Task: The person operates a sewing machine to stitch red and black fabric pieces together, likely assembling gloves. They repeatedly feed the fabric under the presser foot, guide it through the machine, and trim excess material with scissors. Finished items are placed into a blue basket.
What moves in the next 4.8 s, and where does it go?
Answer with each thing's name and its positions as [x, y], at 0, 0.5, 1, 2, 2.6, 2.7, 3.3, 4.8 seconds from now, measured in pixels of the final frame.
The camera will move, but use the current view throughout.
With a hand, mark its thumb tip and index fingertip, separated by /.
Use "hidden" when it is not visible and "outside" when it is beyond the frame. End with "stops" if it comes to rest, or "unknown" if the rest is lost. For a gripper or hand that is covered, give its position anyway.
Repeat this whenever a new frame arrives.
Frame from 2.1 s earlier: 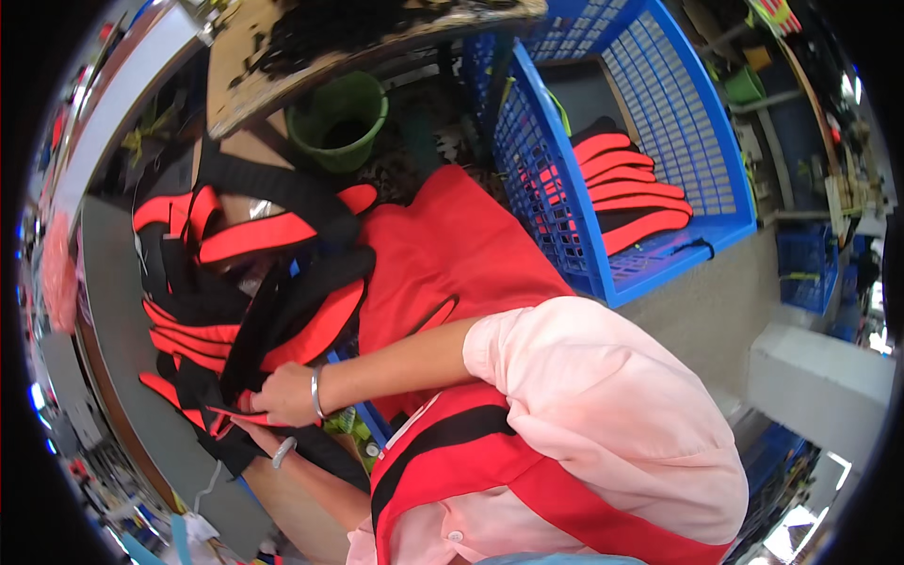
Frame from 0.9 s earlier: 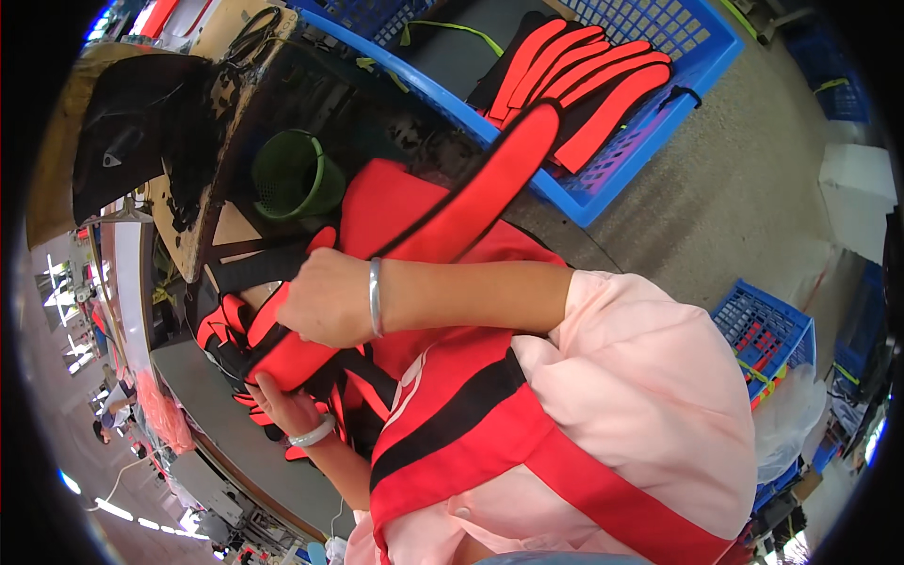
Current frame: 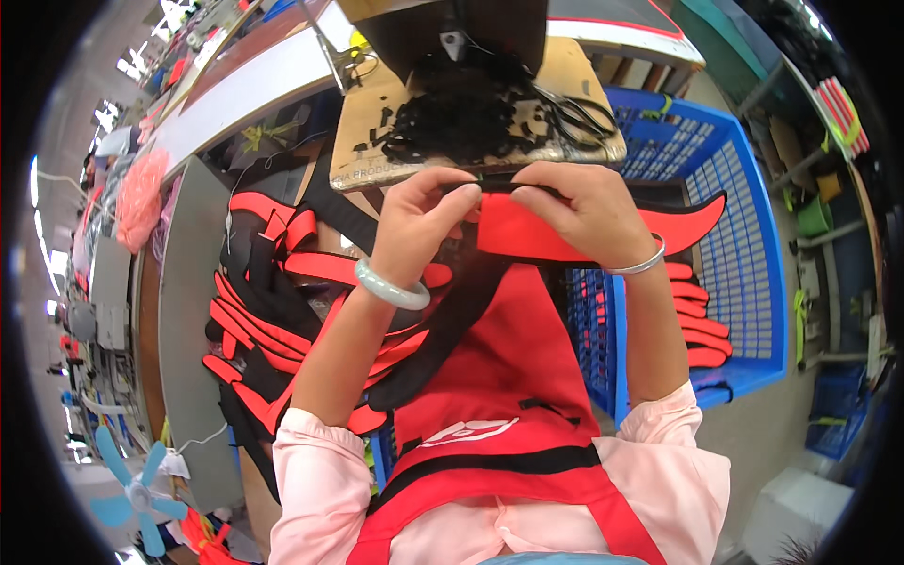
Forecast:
red and black fabric strap piece: [579, 233] [532, 132] [531, 113] [566, 194] [519, 233] [516, 231] [535, 126] [557, 262]
red and black fabric strap piece: [438, 332] [432, 257] [435, 244] [442, 303] [401, 275] [399, 274] [397, 158] [405, 239]
red and black fabric strap piece: hidden hidden hidden hidden hidden hidden [447, 243] [514, 320]
left hand: [471, 191]/[473, 183] [448, 91]/[442, 99] [448, 76]/[445, 81] [471, 212]/[479, 191] [445, 193]/[437, 188] [443, 190]/[435, 184] [436, 89]/[434, 99] [379, 143]/[401, 140]
right hand: [524, 195]/[524, 184] [495, 95]/[502, 96] [494, 76]/[499, 79] [546, 149]/[545, 140] [494, 207]/[487, 189] [501, 199]/[494, 184] [494, 81]/[508, 90] [537, 196]/[536, 183]

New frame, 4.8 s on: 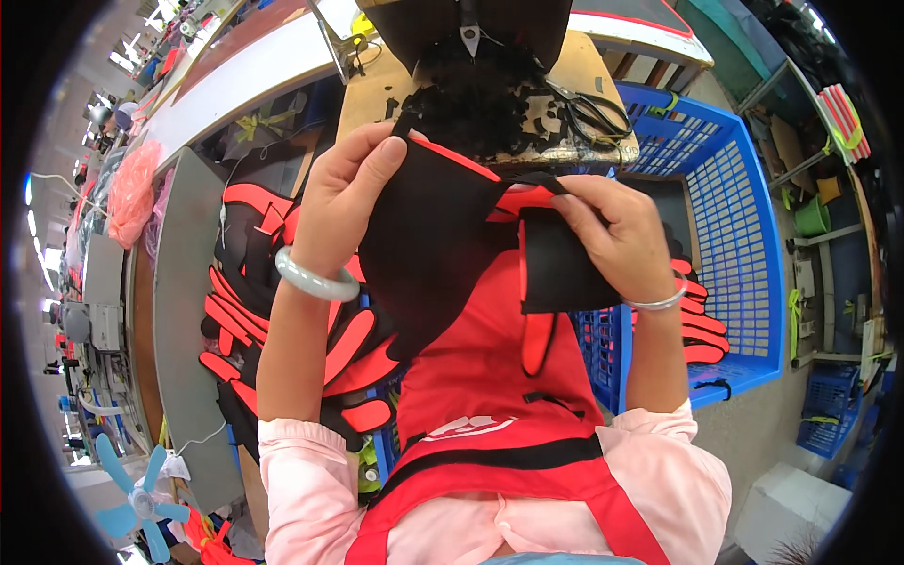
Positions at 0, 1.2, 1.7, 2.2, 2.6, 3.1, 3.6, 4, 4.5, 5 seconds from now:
red and black fabric strap piece: [579, 271] [676, 406] [636, 211] [578, 138] [577, 120] [577, 99] [643, 221] [547, 305] [628, 330] [635, 215]
red and black fabric strap piece: [424, 247] [641, 409] [534, 161] [506, 113] [499, 96] [507, 77] [573, 168] [547, 233] [541, 274] [537, 201]
red and black fabric strap piece: [537, 332] hidden [478, 287] [480, 237] [477, 242] [473, 242] [455, 261] [435, 282] [409, 222] [361, 281]
left hand: [397, 142]/[419, 138] [629, 370]/[667, 384] [510, 167]/[520, 158] [470, 83]/[471, 88] [462, 74]/[462, 76] [434, 51]/[437, 57] [520, 210]/[520, 198] [512, 193]/[508, 188] [437, 235]/[415, 178] [436, 192]/[443, 169]
right hand: [562, 203]/[559, 188] [686, 325]/[632, 262] [550, 140]/[587, 135] [520, 97]/[548, 89] [512, 84]/[540, 79] [520, 63]/[548, 59] [595, 145]/[616, 142] [541, 237]/[543, 198] [569, 270]/[583, 246] [564, 131]/[605, 142]

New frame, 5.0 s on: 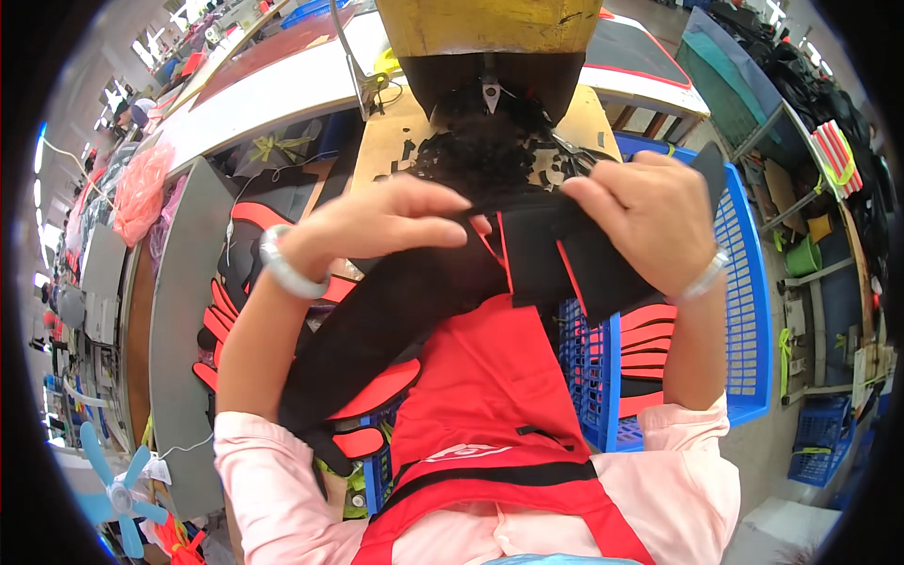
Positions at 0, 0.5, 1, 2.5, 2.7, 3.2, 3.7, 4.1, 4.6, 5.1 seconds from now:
red and black fabric strap piece: [629, 268] [595, 201] [580, 167] [679, 373] stops
red and black fabric strap piece: [548, 254] [538, 183] [525, 154] [677, 355] stops
red and black fabric strap piece: [381, 311] [414, 202] [416, 167] [440, 254] [475, 247] [444, 199] [444, 174] [440, 165] [413, 221] [596, 283]
red and black fabric strap piece: hidden [496, 243] [465, 224] [496, 313] [519, 303] [499, 250] [508, 227] [489, 220] [497, 270] [457, 305]
left hand: [457, 238]/[463, 216] [465, 154]/[451, 162] [458, 116]/[448, 129] [452, 219]/[453, 213] [497, 209]/[494, 199] [484, 156]/[475, 149] [484, 129]/[478, 129] [475, 114]/[472, 116] [427, 174]/[430, 169] [491, 247]/[511, 286]
right hand: [573, 193]/[607, 203] [559, 145]/[578, 165] [545, 116]/[565, 140] [645, 343]/[646, 342] [594, 244]/[591, 229] [514, 148]/[512, 154] [513, 120]/[506, 128] [532, 106]/[519, 107] [507, 255]/[505, 241] [572, 256]/[571, 235]

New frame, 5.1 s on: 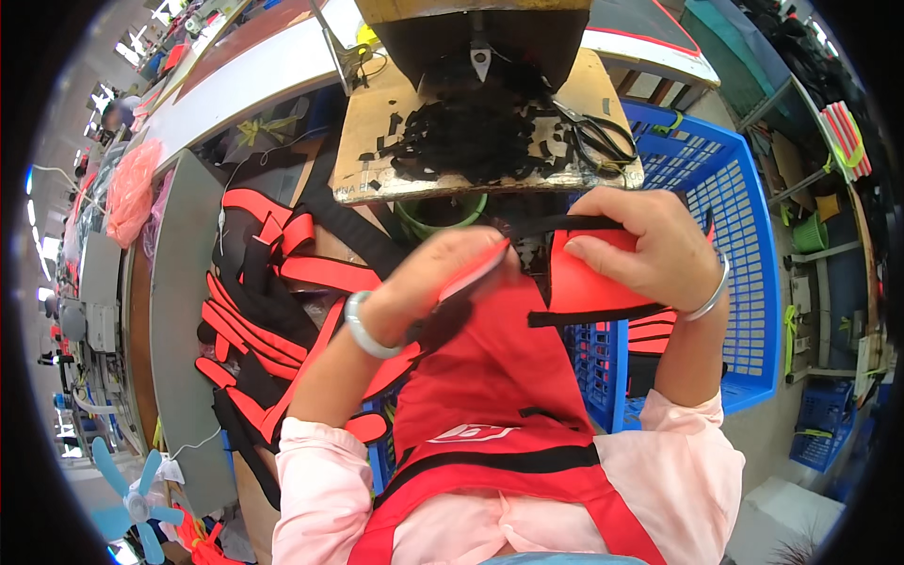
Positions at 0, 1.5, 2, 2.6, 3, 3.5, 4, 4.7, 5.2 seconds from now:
red and black fabric strap piece: [607, 275] [581, 153] [568, 231] [565, 147] [558, 127] [550, 117] [616, 201] [693, 363] [693, 363]
red and black fabric strap piece: [452, 297] [398, 221] [398, 225] [423, 200] [430, 165] [447, 165] [420, 211] [401, 207] [407, 151]
left hand: [488, 231]/[512, 273] [468, 185]/[476, 141] [496, 195]/[495, 185] [470, 114]/[479, 119] [474, 102]/[472, 107] [464, 85]/[464, 95] [435, 110]/[451, 117] [479, 143]/[470, 136] [469, 118]/[458, 108]
right hand: [581, 244]/[580, 219] [553, 133]/[570, 124] [536, 211]/[527, 182] [534, 138]/[543, 120] [534, 123]/[543, 111] [532, 103]/[543, 96] [608, 196]/[616, 185] [520, 177]/[518, 161] [513, 105]/[508, 118]

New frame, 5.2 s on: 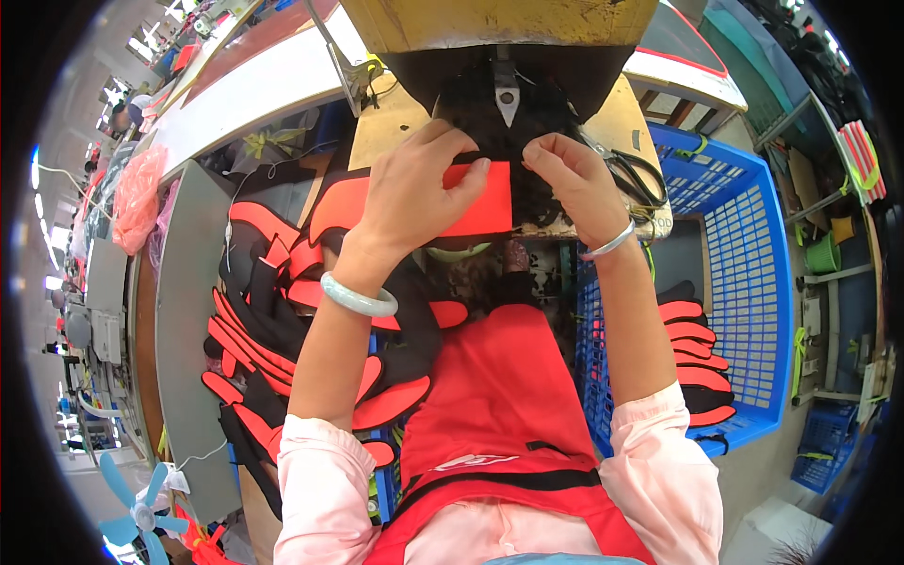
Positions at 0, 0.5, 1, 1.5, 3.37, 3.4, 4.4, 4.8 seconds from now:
red and black fabric strap piece: [410, 202] [428, 184] [429, 216] [710, 399] hidden hidden hidden hidden
red and black fabric strap piece: hidden hidden hidden [373, 289] [345, 387] [340, 391] [626, 278] [600, 223]
red and black fabric strap piece: hidden hidden hidden hidden [263, 302] [243, 317] [501, 322] [510, 279]
red and black fabric strap piece: hidden hidden hidden hidden hidden hidden [417, 433] [397, 373]
left hand: [479, 166]/[466, 152] [478, 137]/[463, 129] [467, 175]/[457, 158] [389, 318]/[381, 302] [275, 338]/[252, 315] [251, 353]/[227, 326] [483, 222]/[493, 202] [497, 163]/[496, 164]
right hand: [528, 149]/[522, 160] [530, 121]/[515, 128] [533, 230]/[533, 187] [813, 388]/[804, 371] [385, 392]/[362, 372] [382, 394]/[359, 372] [570, 238]/[568, 217] [554, 180]/[556, 168]

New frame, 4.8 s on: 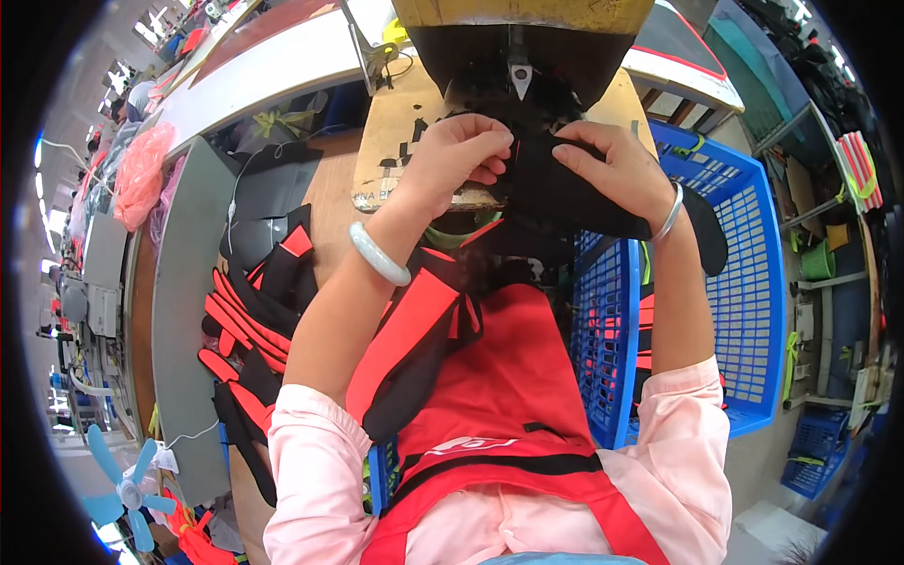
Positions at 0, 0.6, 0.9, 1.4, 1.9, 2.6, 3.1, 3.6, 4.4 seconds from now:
red and black fabric strap piece: [600, 195] [593, 162] [584, 155] [602, 220] [563, 308] [629, 232] [609, 169] [607, 145] [628, 344]
red and black fabric strap piece: [516, 243] [526, 215] [529, 218] [531, 249] [493, 300] [522, 310] [520, 248] [513, 229] [566, 281]
red and black fabric strap piece: [403, 332] [415, 308] [410, 307] [361, 321] [350, 357] [415, 350] [401, 303] [398, 286] [445, 366]
left hand: [508, 134]/[506, 137] [504, 101]/[504, 106] [494, 83]/[495, 92] [510, 243]/[514, 224] [495, 274]/[497, 259] [498, 206]/[492, 207] [491, 119]/[476, 122] [483, 89]/[467, 91] [528, 250]/[537, 253]
right hand: [560, 151]/[561, 144] [554, 118]/[553, 114] [557, 105]/[558, 101] [590, 183]/[588, 167] [538, 286]/[530, 256] [586, 200]/[582, 184] [555, 129]/[558, 116] [554, 95]/[561, 85] [580, 276]/[617, 281]

